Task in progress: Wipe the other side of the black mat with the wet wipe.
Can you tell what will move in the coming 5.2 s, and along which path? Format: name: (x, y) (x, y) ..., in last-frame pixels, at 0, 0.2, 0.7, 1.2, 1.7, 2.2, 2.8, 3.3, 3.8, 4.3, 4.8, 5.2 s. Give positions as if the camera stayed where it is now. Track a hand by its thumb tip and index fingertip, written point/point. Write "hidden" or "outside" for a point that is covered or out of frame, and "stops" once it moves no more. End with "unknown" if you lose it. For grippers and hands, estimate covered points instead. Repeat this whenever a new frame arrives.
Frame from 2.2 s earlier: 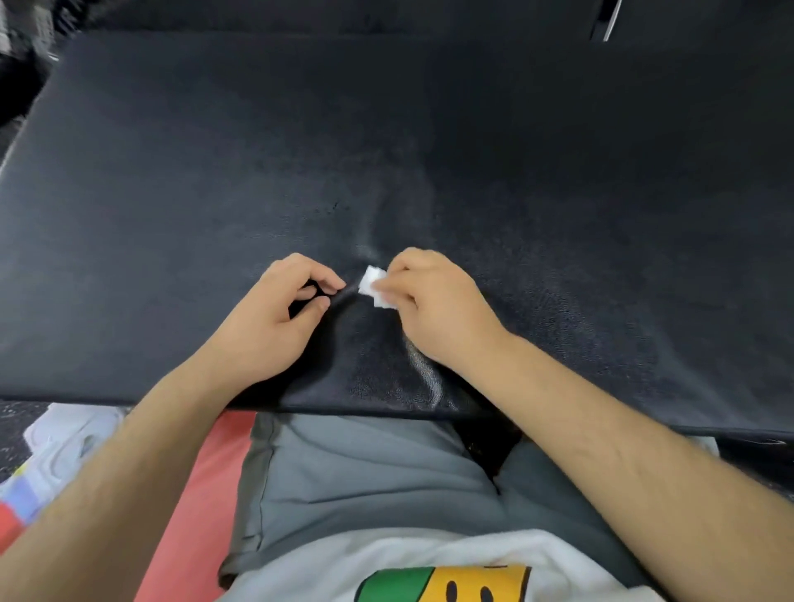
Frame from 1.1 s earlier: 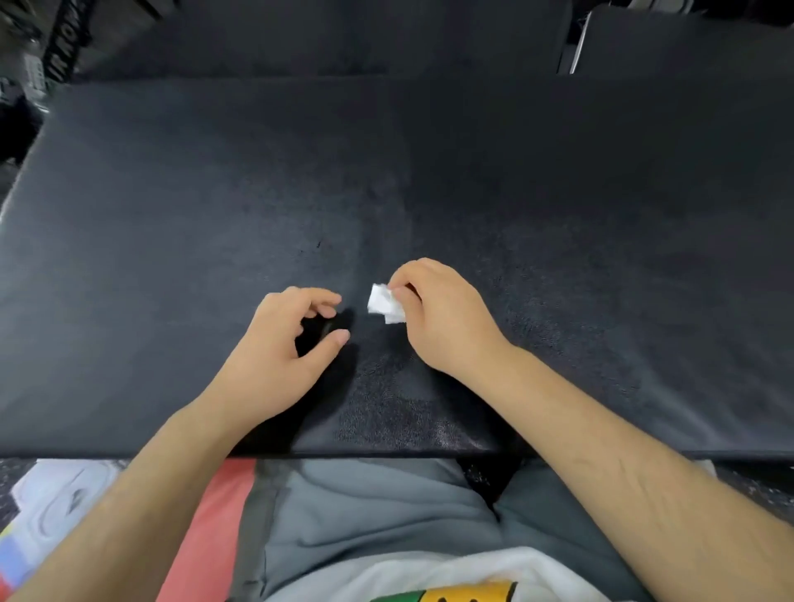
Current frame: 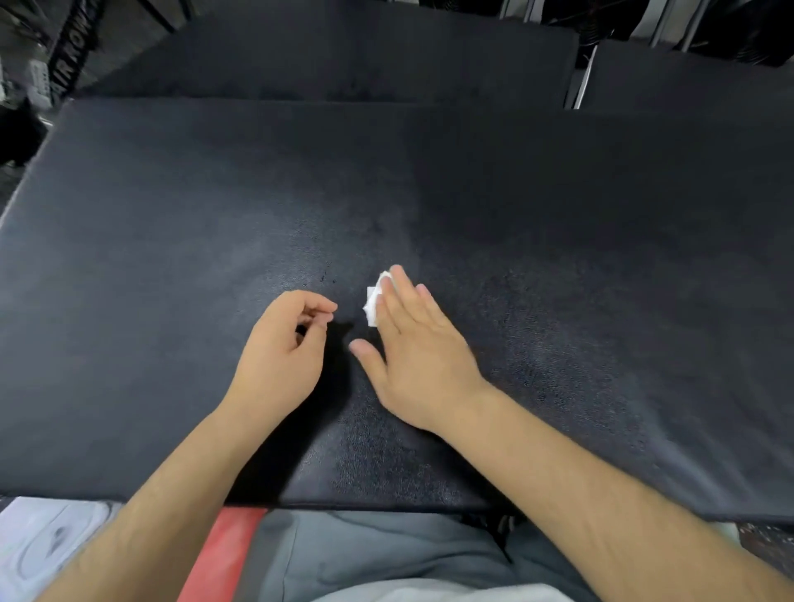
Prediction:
white wet wipe: (377, 299) (370, 320) (399, 295) (364, 273) (385, 295) (395, 297) (378, 276) (403, 244) (389, 256) (385, 230) (383, 205) (405, 195)
left hand: (315, 320)/(334, 308) (312, 321)/(330, 310) (327, 310)/(341, 298) (315, 309)/(342, 294) (306, 313)/(331, 298) (352, 311)/(352, 272) (341, 309)/(350, 274) (359, 289)/(357, 267) (374, 282)/(361, 236) (376, 284)/(354, 231) (370, 283)/(358, 236) (376, 279)/(364, 239)
right hand: (359, 338)/(385, 285) (350, 367)/(380, 318) (357, 355)/(363, 313) (337, 308)/(353, 270) (344, 336)/(374, 294) (381, 326)/(391, 301) (353, 310)/(372, 285) (396, 266)/(395, 250) (376, 285)/(377, 264) (373, 252)/(378, 232) (378, 225)/(377, 206) (400, 205)/(396, 201)

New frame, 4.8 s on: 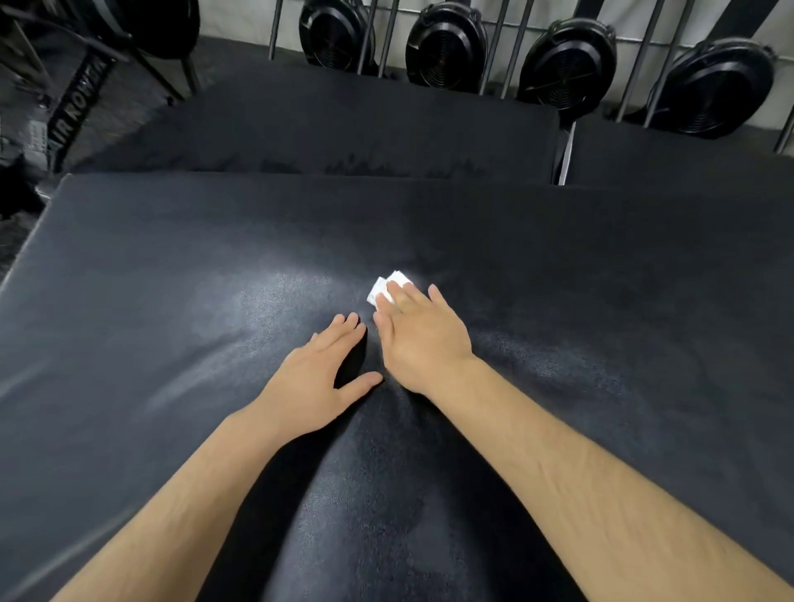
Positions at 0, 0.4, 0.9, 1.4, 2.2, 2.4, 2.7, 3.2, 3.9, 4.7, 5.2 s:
white wet wipe: (388, 288) (410, 277) (391, 278) (389, 261) (384, 232) (375, 248) (367, 220) (389, 212) (385, 217) (374, 192) (376, 173)
left hand: (378, 375)/(362, 317) (382, 368)/(368, 320) (381, 330)/(359, 256) (370, 296)/(361, 240) (366, 298)/(356, 223) (365, 297)/(355, 226) (364, 301)/(352, 223) (367, 301)/(351, 224) (366, 298)/(350, 223) (340, 289)/(335, 216) (340, 287)/(334, 213)
right hand: (384, 310)/(381, 286) (406, 291)/(400, 280) (382, 304)/(380, 281) (388, 280)/(382, 260) (383, 252)/(379, 229) (367, 269)/(369, 248) (358, 237)/(357, 216) (386, 227)/(378, 213) (372, 228)/(377, 220) (368, 208)/(367, 199) (376, 183)/(371, 179)

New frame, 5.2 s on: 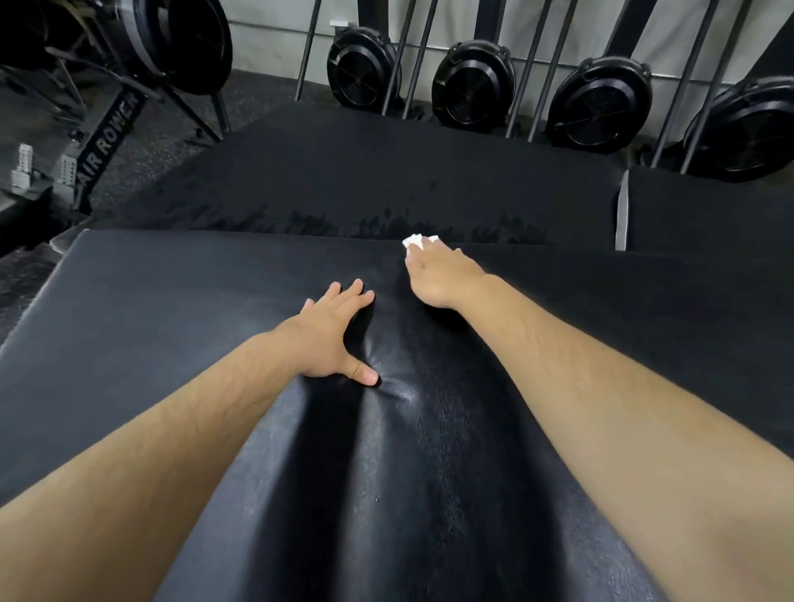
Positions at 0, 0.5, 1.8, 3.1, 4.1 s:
white wet wipe: (419, 242) (375, 239) (387, 326) (397, 401) (377, 516)
left hand: (378, 382)/(371, 288) (378, 384)/(354, 280) (376, 412)/(346, 342) (348, 484)/(348, 429) (316, 565)/(359, 528)
right hand: (420, 255)/(412, 246) (388, 261)/(374, 245) (380, 352)/(377, 316) (406, 423)/(385, 389) (410, 539)/(370, 501)

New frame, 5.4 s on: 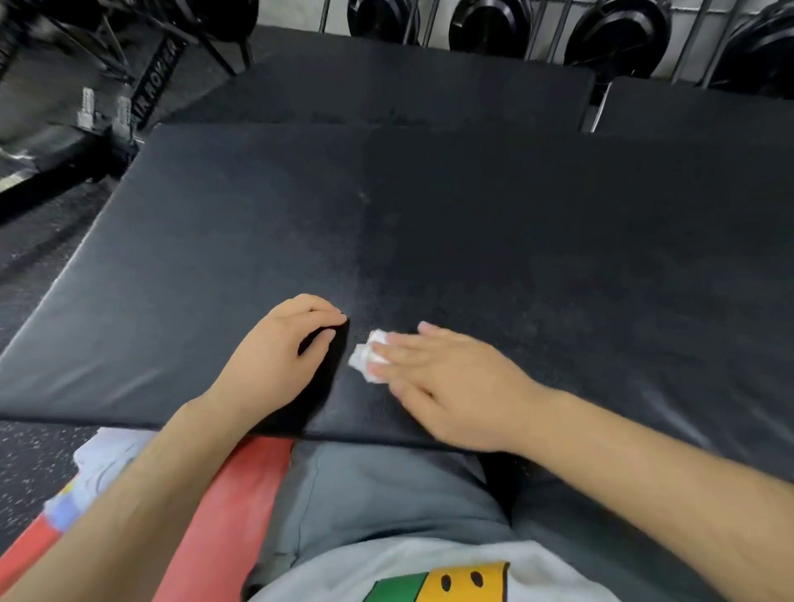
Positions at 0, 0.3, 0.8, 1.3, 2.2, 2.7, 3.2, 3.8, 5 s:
white wet wipe: (370, 356) (356, 368) (402, 410) (372, 402) (393, 381) (431, 370) (467, 360) (395, 352) (506, 304)
black padded mat: (502, 263) (502, 263) (502, 263) (502, 263) (501, 259) (508, 249) (512, 249) (499, 251) (509, 242)
left hand: (326, 333)/(343, 321) (326, 334)/(347, 325) (335, 343)/(351, 337) (289, 424)/(324, 365) (274, 421)/(347, 355) (366, 397)/(430, 341) (351, 395)/(421, 339) (322, 397)/(385, 341) (486, 309)/(496, 299)
right hand: (402, 378)/(368, 356) (387, 393)/(358, 371) (435, 429)/(401, 416) (418, 449)/(372, 416) (487, 407)/(393, 386) unknown

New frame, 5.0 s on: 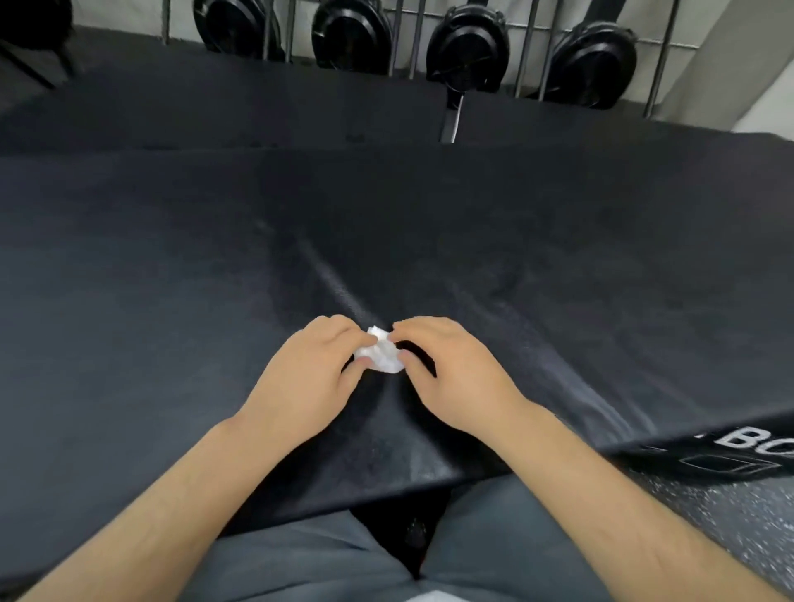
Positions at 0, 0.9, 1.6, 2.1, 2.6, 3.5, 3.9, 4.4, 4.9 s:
white wet wipe: (381, 351) hidden (730, 416) (632, 396) (546, 379) (434, 382) (396, 484) (401, 462) (450, 405)
black padded mat: (372, 285) (495, 305) (558, 287) (559, 308) (599, 314) (515, 302) (490, 315) stops
left hand: (361, 360)/(370, 347) (529, 455)/(553, 385) (709, 446)/(757, 404) (676, 504)/(706, 498) (531, 377)/(554, 344) (345, 495)/(374, 438) (384, 474)/(381, 465) (378, 421)/(395, 405) (389, 408)/(397, 384)
right hand: (405, 355)/(390, 341) (632, 395)/(623, 402) outside outside (565, 382)/(558, 348) (444, 384)/(438, 402) (402, 484)/(391, 492) (418, 465)/(412, 481) (470, 421)/(464, 434)

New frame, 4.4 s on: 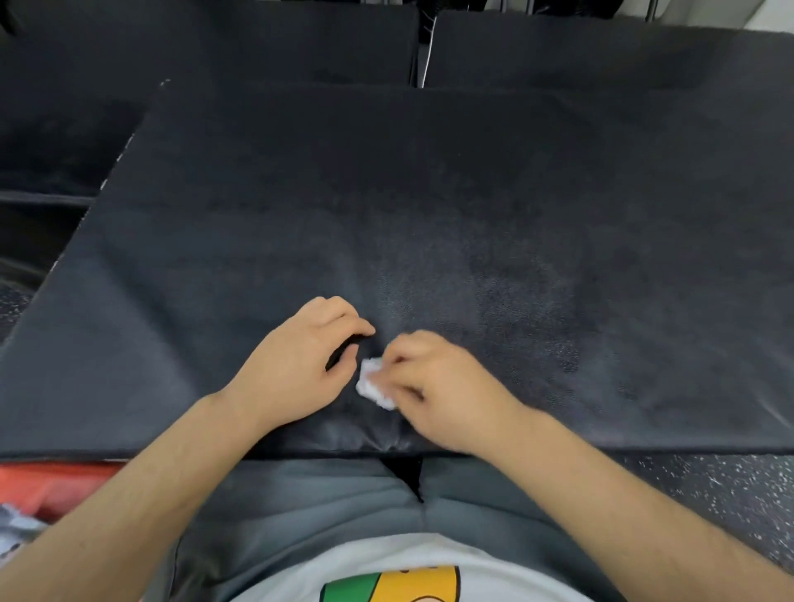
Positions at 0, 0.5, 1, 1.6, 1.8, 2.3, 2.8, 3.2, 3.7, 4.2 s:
white wet wipe: (375, 384) (423, 329) (443, 256) (425, 220) (402, 235) (427, 196) (421, 175) (390, 171) (398, 140) (396, 89)
left hand: (350, 349)/(368, 334) (361, 336)/(370, 315) (379, 305)/(374, 271) (365, 262)/(367, 234) (364, 262)/(365, 237) (374, 235)/(363, 188) (383, 218)/(365, 195) (381, 207)/(361, 170) (389, 198)/(371, 143) (387, 202)/(372, 139)
right hand: (391, 385)/(387, 401) (444, 343)/(437, 354) (461, 265)/(453, 274) (444, 227)/(434, 232) (427, 247)/(418, 257) (435, 208)/(437, 210) (430, 181)/(425, 187) (406, 181)/(405, 193) (408, 142)/(395, 148) (408, 91)/(396, 90)

